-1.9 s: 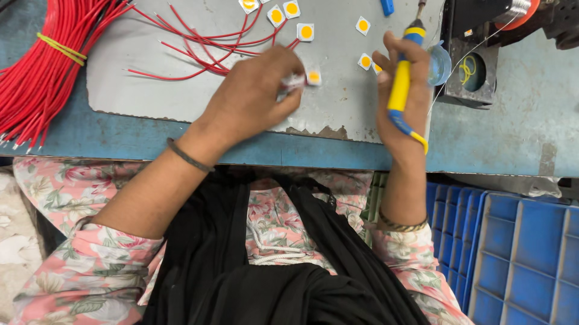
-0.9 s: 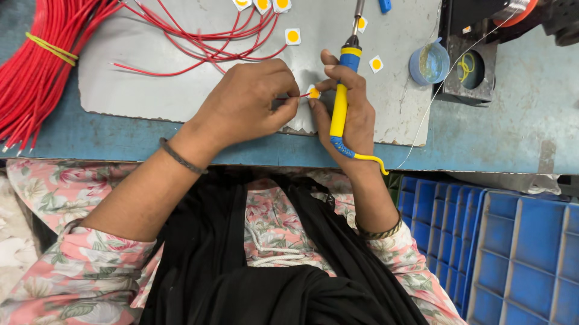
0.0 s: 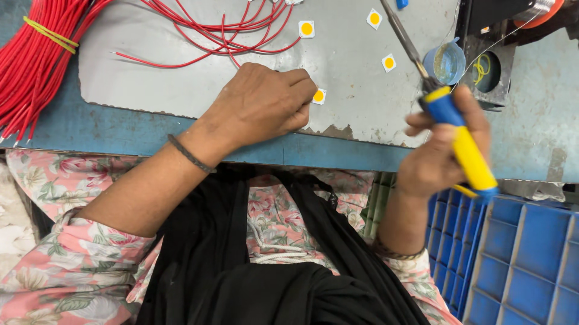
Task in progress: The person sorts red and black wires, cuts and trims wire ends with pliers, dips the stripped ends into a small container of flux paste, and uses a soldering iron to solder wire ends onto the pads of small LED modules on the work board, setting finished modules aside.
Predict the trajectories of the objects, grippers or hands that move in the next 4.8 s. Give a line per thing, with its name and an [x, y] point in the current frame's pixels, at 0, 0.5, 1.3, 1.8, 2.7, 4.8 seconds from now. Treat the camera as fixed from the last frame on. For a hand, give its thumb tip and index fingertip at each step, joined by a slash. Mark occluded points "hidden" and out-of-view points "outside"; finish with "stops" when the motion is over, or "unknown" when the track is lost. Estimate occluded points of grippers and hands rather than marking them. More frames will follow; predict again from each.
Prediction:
yellow and blue soldering iron: [452, 126] [438, 149] [435, 149] [436, 149] [453, 146] [501, 171]
single red wire: [236, 63] [237, 64] [236, 64] [237, 63] [237, 63] outside
right hand: [446, 132]/[463, 100] [426, 133]/[423, 129] [420, 130]/[412, 132] [420, 129]/[412, 131] [438, 126]/[428, 127] [510, 164]/[503, 152]

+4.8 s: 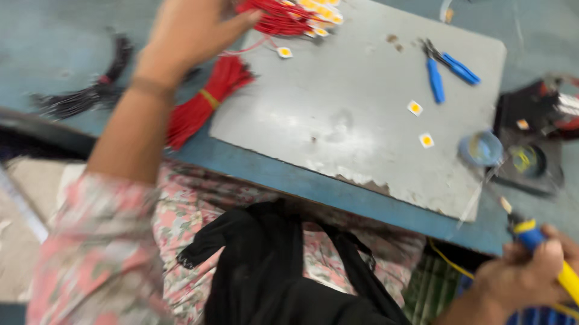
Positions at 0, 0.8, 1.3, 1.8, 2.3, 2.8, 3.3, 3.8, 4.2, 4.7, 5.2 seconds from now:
yellow and blue soldering iron: [547, 255] outside hidden hidden hidden hidden hidden hidden hidden hidden hidden
banded bundle of red and black wires: [208, 99] [209, 165] [278, 194] [283, 197] [295, 192] [305, 197] [303, 201] [301, 202] [292, 202] [287, 201] [244, 199]
few loose red wires: hidden hidden hidden hidden hidden hidden hidden hidden [317, 171] [311, 167] [537, 182]
right hand: [555, 248]/[549, 236] outside [573, 198]/[572, 195] [360, 166]/[356, 164] [333, 169]/[336, 161] [322, 166]/[322, 156] [326, 172]/[329, 160] [328, 164]/[327, 160] [325, 167]/[322, 164] [318, 172]/[316, 170] [578, 147]/[557, 147]

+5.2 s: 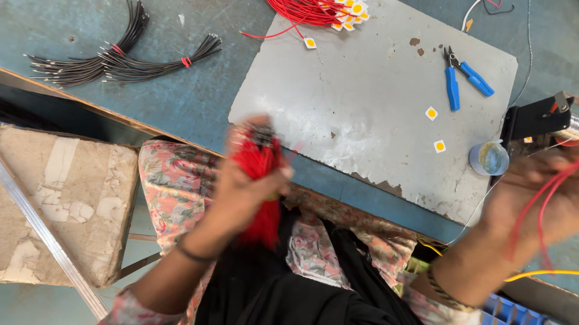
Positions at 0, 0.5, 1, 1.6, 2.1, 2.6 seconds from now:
banded bundle of red and black wires: [261, 190] [183, 70] stops
few loose red wires: [545, 194] [374, 193] [359, 188] [307, 150] [318, 178] [324, 185]
left hand: [287, 167]/[264, 117] [332, 153]/[335, 145] [370, 193]/[370, 187] [324, 145]/[324, 137] [344, 180]/[344, 173] [347, 183]/[347, 176]
right hand: outside/[568, 163] [415, 184]/[410, 182] [374, 185]/[379, 165] [387, 147]/[421, 110] [365, 182]/[374, 159] [374, 180]/[384, 162]

